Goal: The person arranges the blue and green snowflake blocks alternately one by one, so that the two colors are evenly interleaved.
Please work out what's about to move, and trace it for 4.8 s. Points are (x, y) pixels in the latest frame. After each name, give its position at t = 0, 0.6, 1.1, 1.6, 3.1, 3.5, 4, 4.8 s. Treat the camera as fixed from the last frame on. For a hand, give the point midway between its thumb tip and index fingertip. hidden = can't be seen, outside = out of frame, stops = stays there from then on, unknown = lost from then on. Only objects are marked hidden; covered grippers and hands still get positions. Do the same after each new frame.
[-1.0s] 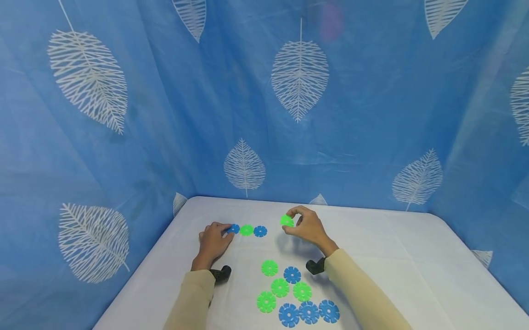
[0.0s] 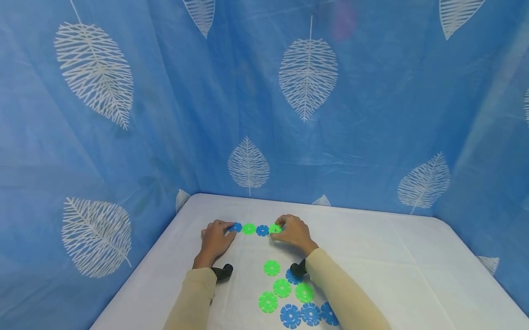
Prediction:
right hand: (275, 232) (276, 233) (277, 233) (276, 233) (303, 228) (313, 236) (323, 260) (331, 300)

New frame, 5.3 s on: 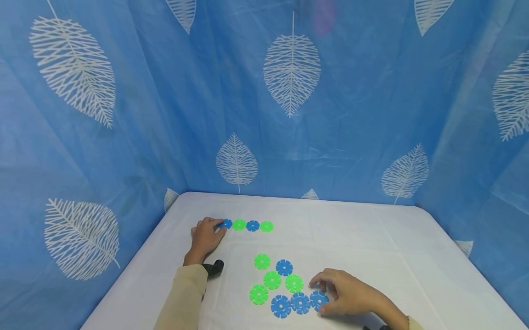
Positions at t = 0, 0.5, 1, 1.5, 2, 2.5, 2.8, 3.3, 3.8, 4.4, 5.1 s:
blue snowflake block: (319, 301) (320, 301) (319, 302) (320, 303) (321, 304) (322, 306) (323, 306) (324, 307) (322, 290) (308, 258) (295, 232)
right hand: (316, 300) (319, 304) (320, 304) (319, 305) (320, 308) (319, 309) (318, 309) (319, 311) (319, 295) (308, 262) (295, 235)

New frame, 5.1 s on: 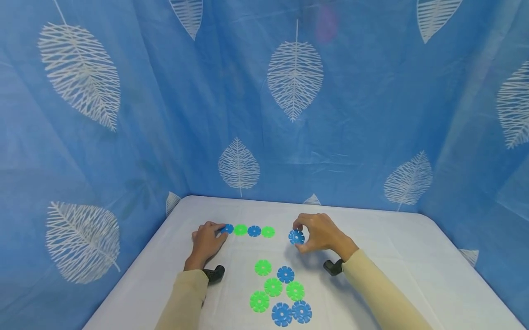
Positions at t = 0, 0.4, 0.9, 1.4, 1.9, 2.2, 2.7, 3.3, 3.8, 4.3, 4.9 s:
blue snowflake block: (297, 237) (291, 227) (286, 226) (282, 229) stops
right hand: (297, 241) (293, 231) (287, 229) (285, 232) (284, 234) (283, 234) (283, 233) (289, 227) (299, 220) (306, 229) (307, 248)

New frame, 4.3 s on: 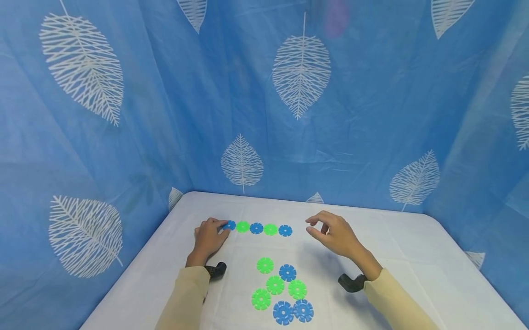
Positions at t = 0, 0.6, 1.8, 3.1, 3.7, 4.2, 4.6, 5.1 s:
right hand: (309, 228) (310, 248) (299, 282) (298, 289) (298, 292) (299, 292) stops

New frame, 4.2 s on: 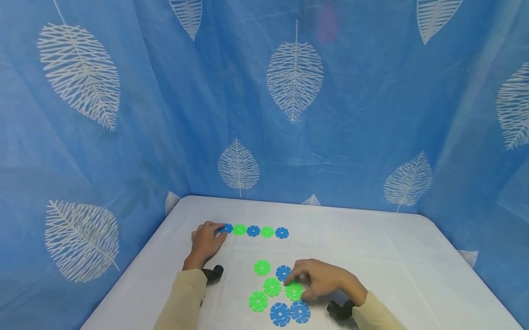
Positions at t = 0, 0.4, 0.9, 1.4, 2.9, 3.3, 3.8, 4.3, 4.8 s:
green snowflake block: (295, 291) (296, 292) (297, 291) (299, 292) (299, 285) (300, 267) (302, 251) (303, 240) (303, 229)
right hand: (296, 293) (297, 294) (299, 295) (301, 295) (302, 285) (303, 270) (304, 254) (305, 243) (304, 232)

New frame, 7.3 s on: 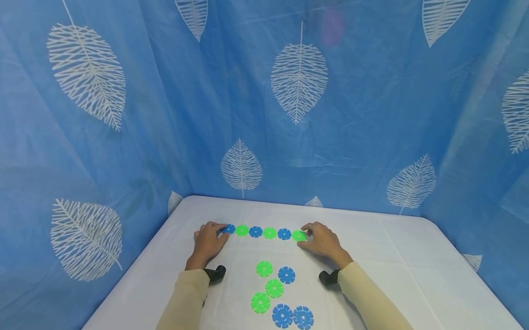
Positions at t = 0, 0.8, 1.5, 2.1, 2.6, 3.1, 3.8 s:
right hand: (302, 238) (305, 247) (289, 268) (286, 277) stops

